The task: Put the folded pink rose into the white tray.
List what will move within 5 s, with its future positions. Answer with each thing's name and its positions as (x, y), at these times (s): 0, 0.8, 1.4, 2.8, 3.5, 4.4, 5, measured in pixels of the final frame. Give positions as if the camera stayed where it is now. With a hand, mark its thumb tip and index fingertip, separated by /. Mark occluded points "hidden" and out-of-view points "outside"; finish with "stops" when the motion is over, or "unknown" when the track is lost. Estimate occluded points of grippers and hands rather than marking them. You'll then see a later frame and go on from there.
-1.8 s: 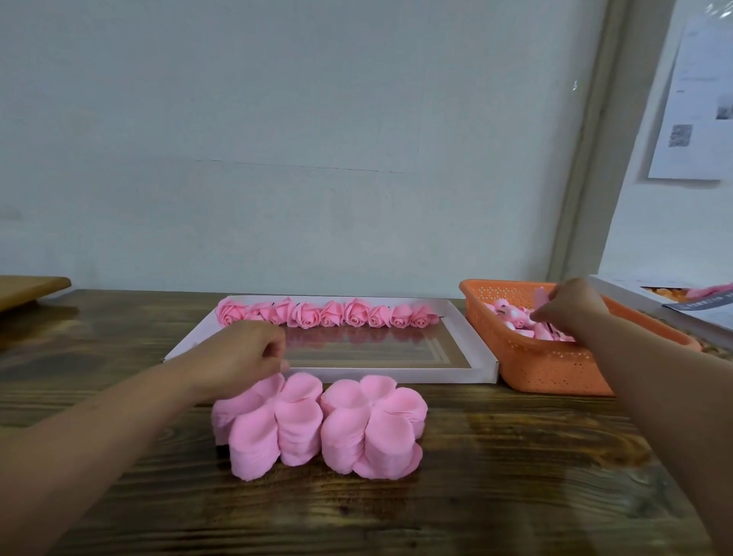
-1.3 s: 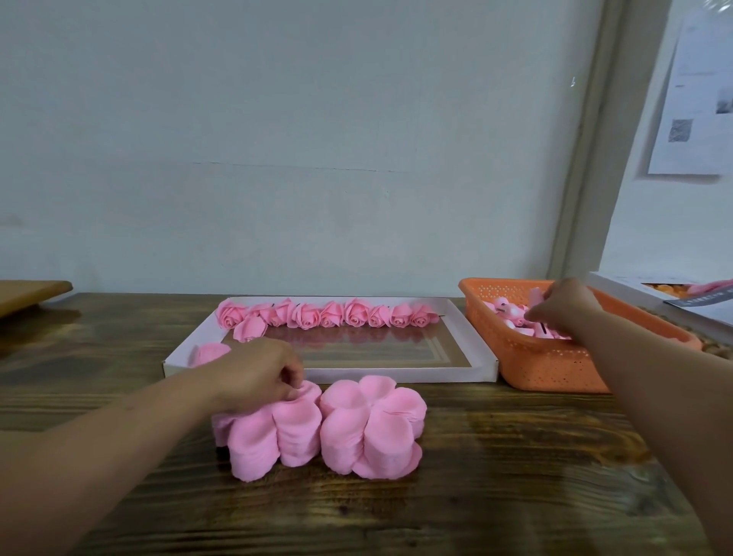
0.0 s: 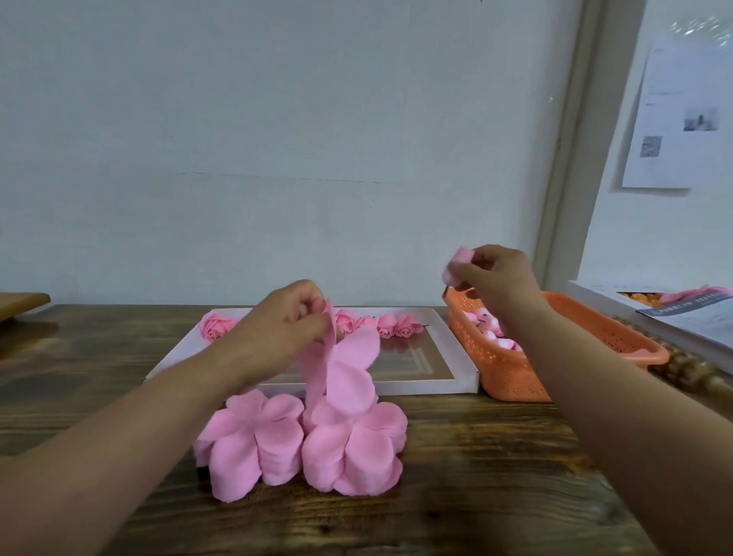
pink rosebud on a short stem: (458, 267) (402, 324) (395, 340) (377, 370) (384, 367) (381, 380) (382, 382)
pink five-petal sheet: (334, 365) (370, 377) (382, 362) (366, 384) (373, 384) (383, 396) (387, 401)
left hand: (331, 322)/(321, 323) (360, 340)/(363, 344) (384, 354)/(392, 355) (377, 362)/(388, 360) (383, 391)/(384, 386) (369, 371)/(382, 384) (373, 389)/(393, 397)
right hand: (452, 270)/(452, 270) (396, 333)/(393, 321) (388, 347)/(386, 339) (379, 374)/(377, 363) (377, 376)/(388, 360) (380, 380)/(377, 371) (381, 383)/(384, 374)

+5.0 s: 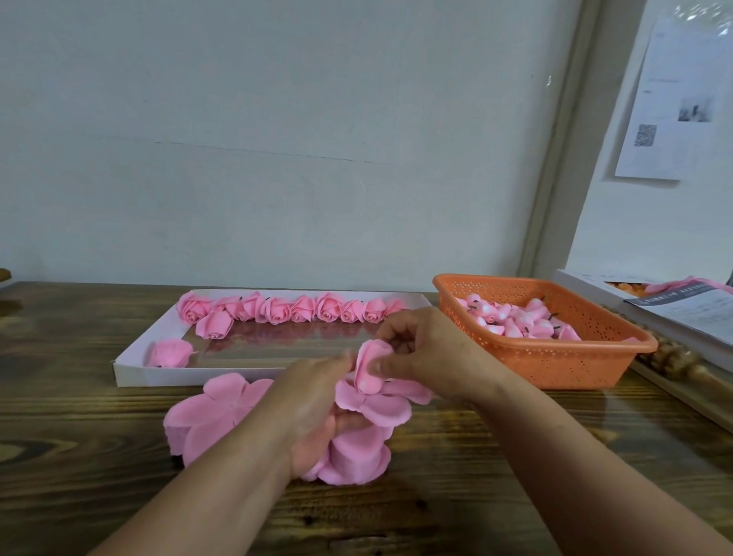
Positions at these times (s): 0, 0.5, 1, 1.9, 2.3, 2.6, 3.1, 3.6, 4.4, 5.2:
pink rosebud on a short stem: (371, 367) (371, 371) (370, 363) (368, 379) (377, 367) (382, 354) (371, 371) (366, 375) (371, 371) (388, 366)
pink five-petal sheet: (377, 387) (375, 387) (363, 375) (372, 388) (378, 377) (382, 365) (380, 386) (377, 391) (380, 394) (391, 386)
left hand: (361, 375)/(383, 383) (381, 372)/(388, 377) (366, 385)/(380, 385) (344, 300)/(371, 334) (358, 340)/(376, 356) (386, 375)/(389, 368) (369, 354)/(389, 367) (350, 305)/(379, 348) (382, 380)/(387, 375) (375, 357)/(390, 370)
right hand: (370, 368)/(374, 359) (364, 362)/(377, 362) (387, 354)/(386, 358) (358, 371)/(344, 353) (377, 363)/(383, 358) (386, 342)/(391, 345) (368, 359)/(365, 359) (365, 362)/(353, 358) (382, 370)/(376, 361) (388, 356)/(385, 354)

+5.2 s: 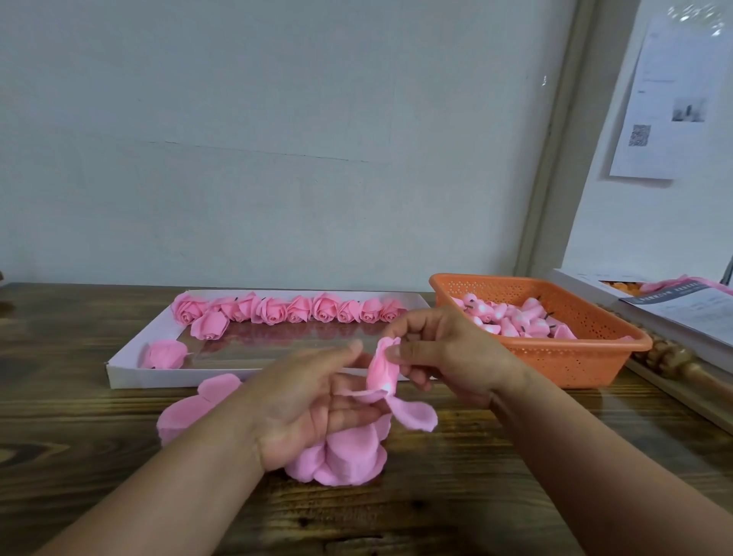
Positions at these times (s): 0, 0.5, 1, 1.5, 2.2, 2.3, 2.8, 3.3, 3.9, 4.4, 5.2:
pink rosebud on a short stem: (384, 366) (395, 357) (383, 388) (378, 378) (379, 378) (375, 383) (372, 391) (373, 396) (380, 407) (377, 412) (366, 388)
pink five-petal sheet: (387, 386) (394, 380) (386, 412) (377, 401) (370, 394) (375, 408) (375, 412) (378, 415) (389, 428) (385, 436) (363, 410)
left hand: (370, 357)/(386, 370) (350, 417)/(390, 390) (373, 392)/(384, 398) (354, 381)/(373, 389) (371, 388)/(381, 391) (371, 390)/(377, 385) (363, 382)/(359, 379) (368, 394)/(368, 390) (381, 406)/(382, 399) (385, 399)/(370, 410) (373, 382)/(386, 372)
right hand: (383, 356)/(381, 354) (394, 346)/(394, 346) (380, 371)/(382, 372) (382, 363)/(384, 370) (383, 359)/(391, 366) (380, 363)/(385, 370) (377, 366)/(372, 375) (387, 399)/(367, 383) (362, 372)/(375, 380) (364, 391)/(368, 392) (363, 360)/(370, 372)

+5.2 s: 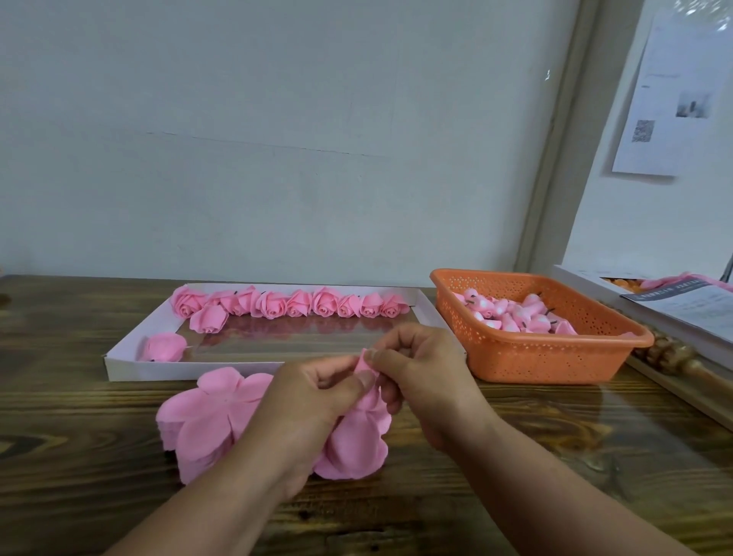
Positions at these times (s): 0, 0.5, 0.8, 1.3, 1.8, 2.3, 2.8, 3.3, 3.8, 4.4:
pink rosebud on a short stem: (368, 382) (368, 386) (382, 367) (371, 383) (362, 380) (358, 377) (359, 367) (367, 377) (366, 378) (352, 369)
pink five-petal sheet: (364, 404) (364, 411) (379, 395) (371, 381) (362, 380) (358, 377) (359, 367) (367, 377) (366, 378) (352, 369)
left hand: (375, 376)/(388, 365) (378, 382)/(392, 392) (369, 401)/(391, 362) (367, 401)/(385, 389) (357, 377)/(375, 361) (356, 377)/(378, 394) (359, 371)/(383, 366) (364, 378)/(391, 385) (364, 385)/(390, 377) (358, 362)/(378, 355)
right hand: (365, 354)/(372, 366) (366, 363)/(368, 365) (385, 344)/(390, 349) (374, 361)/(380, 363) (365, 357)/(368, 361) (376, 348)/(367, 340) (338, 384)/(365, 379) (371, 378)/(376, 346) (375, 375)/(378, 379) (358, 362)/(367, 388)

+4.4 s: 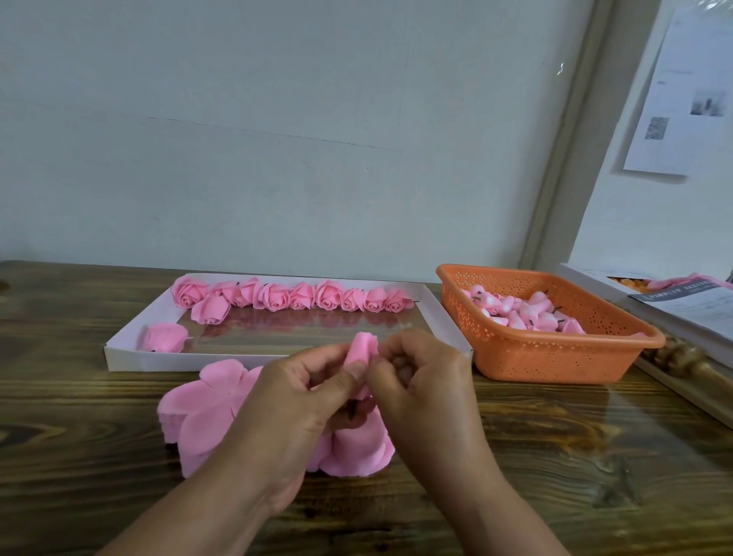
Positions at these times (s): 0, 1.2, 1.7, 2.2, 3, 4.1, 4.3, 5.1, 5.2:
pink rosebud on a short stem: (362, 365) (379, 392) hidden hidden hidden (267, 308) (259, 307) (290, 375) (296, 374)
pink five-petal sheet: (362, 365) (379, 392) hidden hidden hidden (267, 308) (259, 307) (290, 375) (296, 374)
pink five-petal sheet: (356, 433) (356, 433) (356, 433) (356, 433) (356, 433) (341, 410) (341, 404) (359, 329) (353, 339)
left hand: (370, 357)/(389, 351) (388, 390)/(398, 393) unknown
right hand: (367, 357)/(378, 384) (376, 371)/(385, 388) unknown

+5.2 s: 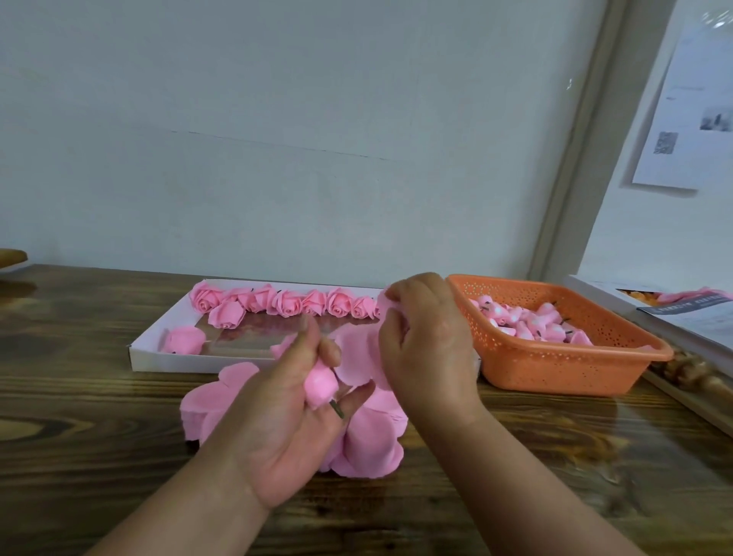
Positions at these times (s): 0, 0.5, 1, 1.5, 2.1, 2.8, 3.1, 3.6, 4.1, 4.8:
pink rosebud on a short stem: (313, 376) (315, 371) (349, 370) (347, 386) (402, 340) (390, 357) (388, 366) (385, 370) (375, 395) (380, 402)
pink five-petal sheet: (313, 376) (315, 371) (349, 370) (347, 386) (402, 340) (390, 357) (388, 366) (385, 370) (375, 395) (380, 402)
pink five-petal sheet: (369, 344) (361, 372) (373, 406) (385, 428) (361, 396) (362, 395) (361, 402) (359, 407) (358, 415) (373, 426)
left hand: (312, 317)/(329, 355) (328, 320)/(350, 364) (361, 378)/(371, 395) (392, 378)/(383, 414) (367, 377)/(352, 343) (367, 375)/(375, 363) (351, 349)/(363, 365) (346, 348)/(360, 370) (352, 351)/(367, 369) (380, 393)/(379, 397)
right hand: (401, 311)/(387, 299) (399, 322)/(395, 296) (333, 378)/(323, 351) (347, 378)/(346, 382) (417, 319)/(423, 327) (403, 338)/(404, 350) (402, 349)/(404, 363) (398, 351)/(399, 363) (390, 377)/(398, 392) (397, 371)/(400, 389)

